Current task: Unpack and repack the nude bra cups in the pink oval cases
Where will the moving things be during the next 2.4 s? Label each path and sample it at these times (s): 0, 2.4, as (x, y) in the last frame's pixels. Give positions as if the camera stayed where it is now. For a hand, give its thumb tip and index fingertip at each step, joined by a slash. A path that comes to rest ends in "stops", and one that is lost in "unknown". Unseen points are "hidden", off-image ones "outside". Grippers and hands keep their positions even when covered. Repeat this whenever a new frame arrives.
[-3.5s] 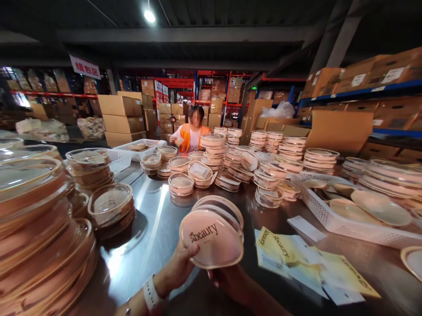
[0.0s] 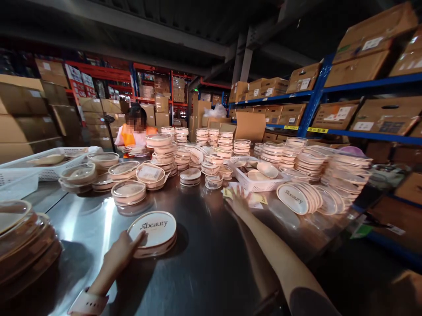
pink oval case with clear lid: (153, 233) (166, 225)
left hand: (145, 230)/(135, 235) (159, 237)/(149, 228)

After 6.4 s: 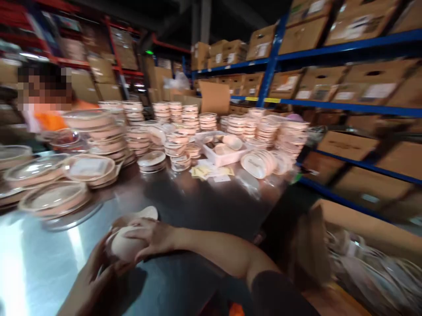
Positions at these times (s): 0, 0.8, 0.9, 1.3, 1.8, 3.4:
nude bra cups: hidden (128, 241) (129, 242) (72, 243) (211, 142) hidden
yellow paper card: hidden hidden (134, 270) (120, 238) (138, 243) hidden
left hand: (116, 259)/(111, 232) (117, 266)/(119, 231) (116, 262)/(118, 231) (105, 254)/(114, 242) (123, 256)/(131, 257) unknown
right hand: (128, 267)/(120, 238) (133, 239)/(131, 227) (134, 236)/(133, 226) (185, 168)/(188, 162) (142, 233)/(131, 222) (160, 182)/(157, 176)

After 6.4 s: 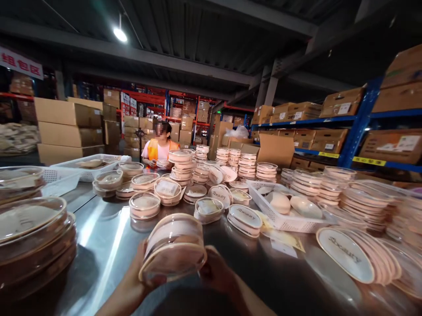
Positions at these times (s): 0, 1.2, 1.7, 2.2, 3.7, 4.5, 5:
pink oval case with clear lid: (174, 248) (172, 265) (175, 266) (136, 246) (127, 235) stops
nude bra cups with clasp: hidden (172, 270) (175, 271) (194, 241) hidden outside (160, 312)
yellow brand card with white label: hidden (175, 264) (175, 263) (196, 234) (209, 227) (180, 260) (173, 261)
left hand: (162, 266)/(157, 236) (160, 251)/(158, 244) (167, 256)/(164, 245) (130, 237)/(118, 226) unknown

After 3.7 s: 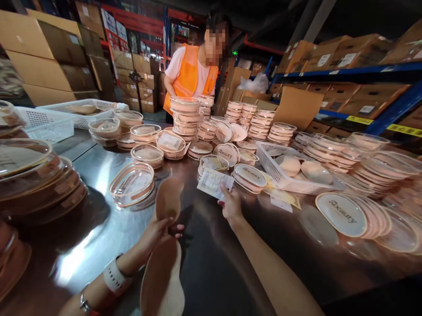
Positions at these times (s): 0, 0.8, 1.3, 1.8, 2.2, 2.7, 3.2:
nude bra cups with clasp: hidden (168, 255) (168, 248) (165, 243) (172, 200) (194, 205) (186, 205)
yellow brand card with white label: (215, 183) (185, 210) (179, 211) (170, 203) (153, 195) hidden hidden
right hand: (221, 182)/(221, 185) (188, 232)/(182, 224) (184, 233)/(179, 229) (184, 244)/(178, 245) (187, 215)/(196, 191) (186, 224)/(189, 201) (182, 221)/(192, 195)

